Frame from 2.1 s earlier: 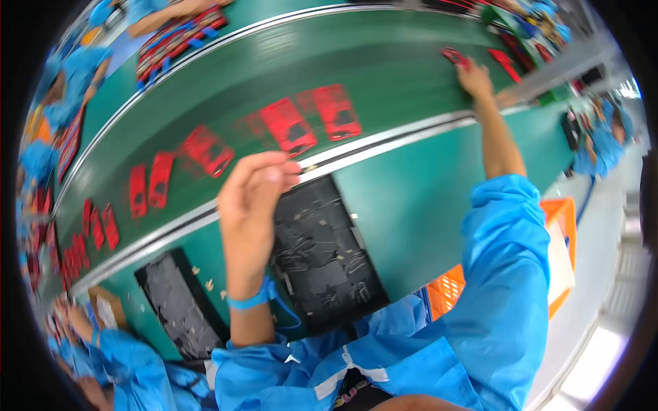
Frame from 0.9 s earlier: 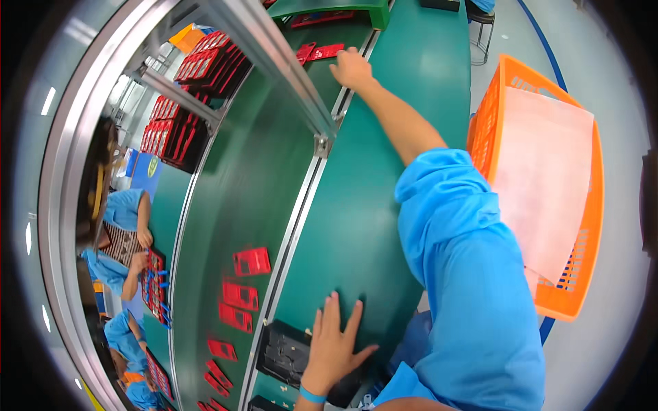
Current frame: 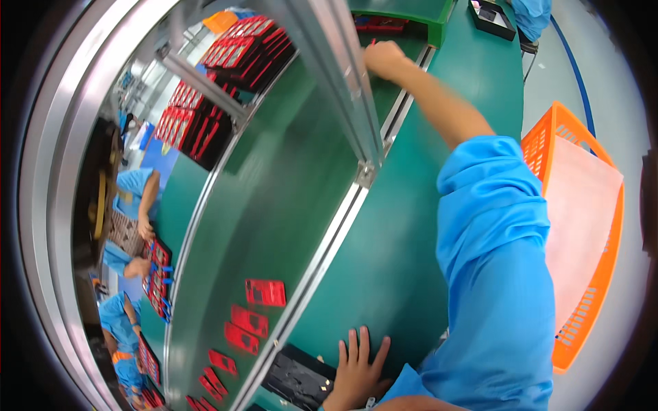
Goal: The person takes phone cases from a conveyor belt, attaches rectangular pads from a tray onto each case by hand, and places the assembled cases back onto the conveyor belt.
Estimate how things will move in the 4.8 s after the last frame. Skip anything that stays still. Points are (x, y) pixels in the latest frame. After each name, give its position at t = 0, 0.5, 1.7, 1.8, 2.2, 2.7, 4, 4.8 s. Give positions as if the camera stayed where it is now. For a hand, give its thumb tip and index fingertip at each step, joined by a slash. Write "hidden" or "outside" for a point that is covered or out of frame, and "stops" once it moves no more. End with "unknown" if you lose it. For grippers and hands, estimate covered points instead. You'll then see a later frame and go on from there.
red phone case: (366, 122) (394, 257) outside outside (211, 406) outside (235, 399) (215, 404)
red phone case: (370, 122) (401, 246) (324, 357) stops
black rectangular pad: hidden (369, 344) (277, 360) (255, 374) (235, 391) (240, 402) (226, 392) (230, 401)
left hand: (386, 372)/(388, 337) (372, 358)/(362, 339) outside/(225, 402) outside/(222, 403) (233, 405)/(212, 399) outside/(201, 401) (225, 406)/(222, 389) outside/(212, 403)
right hand: (371, 62)/(373, 61) (421, 246)/(388, 251) (280, 377)/(254, 353) (256, 389)/(224, 365) (232, 404)/(195, 374) (241, 401)/(223, 410) (230, 402)/(221, 402) (236, 406)/(225, 405)

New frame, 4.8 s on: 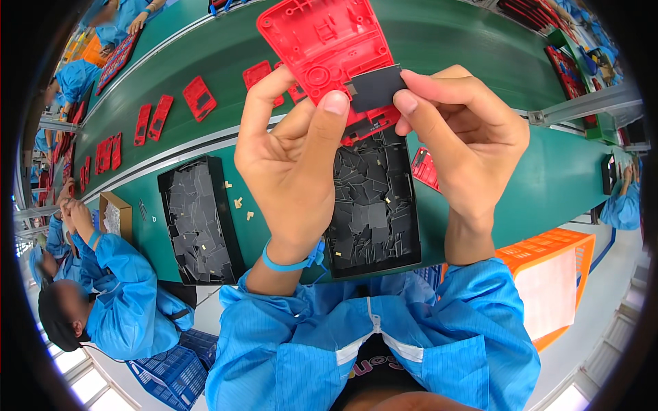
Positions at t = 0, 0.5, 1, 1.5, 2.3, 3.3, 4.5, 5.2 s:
red phone case: (334, 64) (309, 70) (311, 68) (296, 72) (292, 100) (333, 69) stops
red phone case: (427, 171) (427, 171) (427, 171) (427, 171) (427, 171) (427, 171) (342, 59) (340, 55)
black rectangular pad: (376, 87) (346, 98) (352, 98) (329, 105) (340, 136) (393, 73) hidden hidden
black rectangular pad: hidden hidden hidden hidden hidden hidden (416, 100) (376, 77)
left hand: (335, 98)/(304, 63) (306, 102)/(313, 73) (312, 110)/(308, 60) (331, 105)/(314, 68) (355, 133)/(348, 98) (327, 85)/(329, 61) (320, 84)/(346, 37) (327, 82)/(328, 39)
right hand: (405, 100)/(406, 77) (374, 112)/(376, 90) (386, 113)/(385, 84) (362, 117)/(367, 108) (359, 153)/(379, 144) (436, 165)/(445, 121) (439, 113)/(444, 93) (400, 90)/(407, 74)

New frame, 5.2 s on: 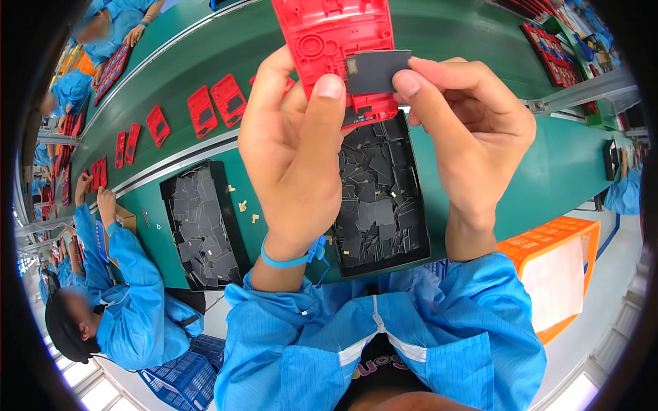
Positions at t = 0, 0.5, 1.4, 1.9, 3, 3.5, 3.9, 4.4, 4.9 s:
red phone case: (339, 51) (337, 54) (278, 57) (324, 72) (424, 47) (428, 62) stops
black rectangular pad: (377, 72) (371, 74) (316, 82) (382, 90) (423, 53) hidden hidden hidden hidden
pale pink foam sheet: (553, 279) (553, 279) (553, 279) (553, 279) (553, 279) (553, 279) (529, 284) (528, 281) (537, 288)
left hand: (328, 79)/(325, 36) (330, 78)/(325, 38) (331, 72)/(327, 39) (369, 98)/(355, 59) (322, 71)/(337, 47) (250, 79)/(278, 87) (314, 147)/(354, 151) (394, 160)/(404, 162) (385, 161)/(399, 166)
right hand: (404, 84)/(410, 68) (397, 85)/(400, 68) (362, 97)/(373, 70) (395, 106)/(396, 104) (423, 56)/(431, 58) (576, 278)/(571, 283) (521, 309)/(534, 325) (483, 277)/(493, 268) (496, 295)/(504, 289)

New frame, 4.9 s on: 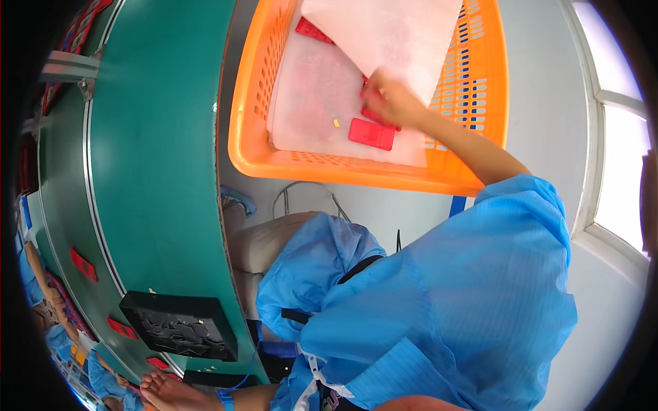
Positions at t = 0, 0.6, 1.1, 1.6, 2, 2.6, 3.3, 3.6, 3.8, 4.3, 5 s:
pale pink foam sheet: (391, 36) (370, 46) (383, 17) (381, 16) (380, 15) (308, 85) stops
red phone case: hidden (376, 109) (387, 90) (360, 94) (346, 97) hidden hidden hidden hidden (387, 57) (124, 218)
red phone case: hidden hidden (385, 91) (358, 96) (344, 100) hidden hidden hidden hidden (393, 70) (125, 248)
red phone case: hidden hidden (387, 92) (360, 97) (346, 101) hidden hidden hidden hidden (412, 74) (135, 237)
red phone case: hidden hidden (388, 87) (363, 91) (347, 95) hidden hidden hidden hidden (434, 75) (139, 211)
left hand: (145, 396)/(144, 384) (155, 393)/(150, 381) (155, 387)/(160, 375) (167, 389)/(171, 378) (178, 402)/(180, 392) outside outside outside outside (166, 336)/(162, 334) (173, 313)/(171, 322)
right hand: (373, 108)/(370, 91) (383, 116)/(377, 97) (384, 104)/(391, 77) (358, 118)/(364, 81) (352, 125)/(353, 89) (224, 303)/(202, 297) outside (252, 354)/(230, 349) (276, 243)/(258, 231) (409, 74)/(400, 45) (145, 229)/(120, 204)

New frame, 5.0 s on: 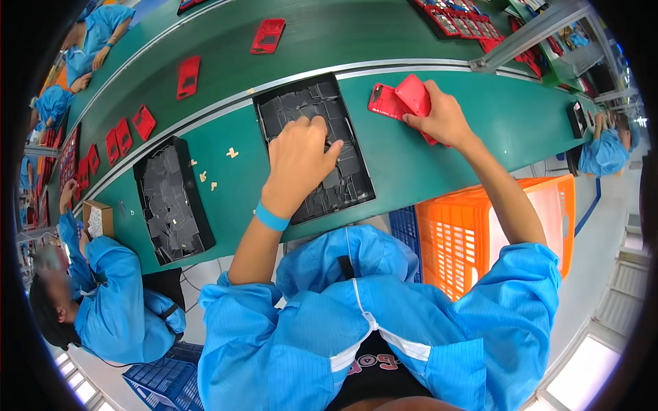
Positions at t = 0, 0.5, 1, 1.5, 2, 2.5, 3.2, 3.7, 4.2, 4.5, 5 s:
red phone case: (415, 99) (360, 63) (273, 32) (253, 22) (255, 20) (270, 7) (255, 2) outside (246, 2) (214, 13) (221, 8)
red phone case: (413, 103) (376, 78) (343, 52) stops
red phone case: (422, 115) (412, 102) (394, 77) stops
red phone case: (391, 102) (385, 143) stops
black rectangular pad: hidden hidden hidden hidden (331, 87) (299, 23) outside outside (263, 2) (232, 14) (237, 14)
left hand: (336, 141)/(319, 136) (370, 81)/(364, 51) (247, 27)/(263, 27) (266, 36)/(258, 27) (264, 29)/(267, 22) (308, 39)/(268, 11) (256, 30)/(247, 22) (263, 34)/(258, 16) (260, 34)/(255, 20) (260, 34)/(251, 23) (260, 37)/(251, 24)
right hand: (409, 119)/(424, 95) (364, 94)/(358, 84) (348, 144)/(332, 139) (333, 141)/(348, 130) (329, 80)/(359, 99) (315, 11)/(331, 40) (317, 19)/(320, 2) (316, 22)/(315, 9) (308, 31)/(303, 13) (283, 49)/(278, 27) (280, 51)/(284, 46)

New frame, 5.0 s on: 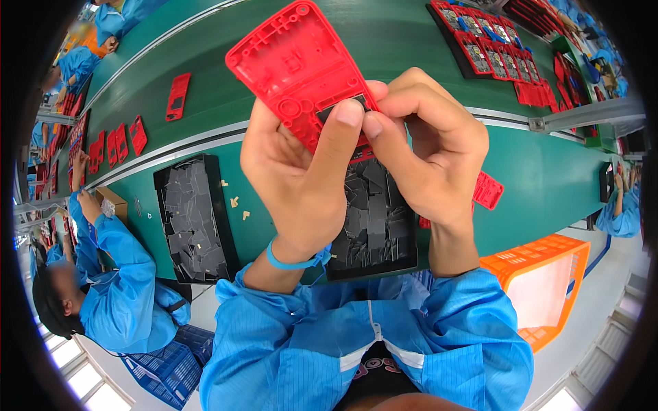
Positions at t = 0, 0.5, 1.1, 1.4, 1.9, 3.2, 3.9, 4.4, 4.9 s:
red phone case: (305, 80) (363, 55) (346, 51) stops
red phone case: (449, 158) (449, 158) (461, 154) (370, 100) (318, 90) (366, 80) (341, 96) (369, 97) (419, 64)
black rectangular pad: (340, 109) (371, 60) (369, 62) hidden hidden hidden hidden hidden hidden
black rectangular pad: hidden hidden hidden hidden hidden (394, 96) (365, 113) (359, 124) (398, 64)
left hand: (347, 106)/(330, 71) (328, 79)/(314, 62) (389, 109)/(377, 99) (353, 88)/(344, 72) (342, 87)/(345, 55) (360, 104)/(352, 69) (373, 113)/(353, 70) (375, 121)/(364, 88) (349, 77)/(315, 42)
right hand: (365, 124)/(374, 123) (380, 54)/(383, 70) (449, 155)/(449, 115) (414, 149)/(416, 123) (394, 160)/(401, 155) (402, 104)/(420, 89) (380, 128)/(385, 121) (377, 143)/(393, 148) (403, 63)/(405, 70)

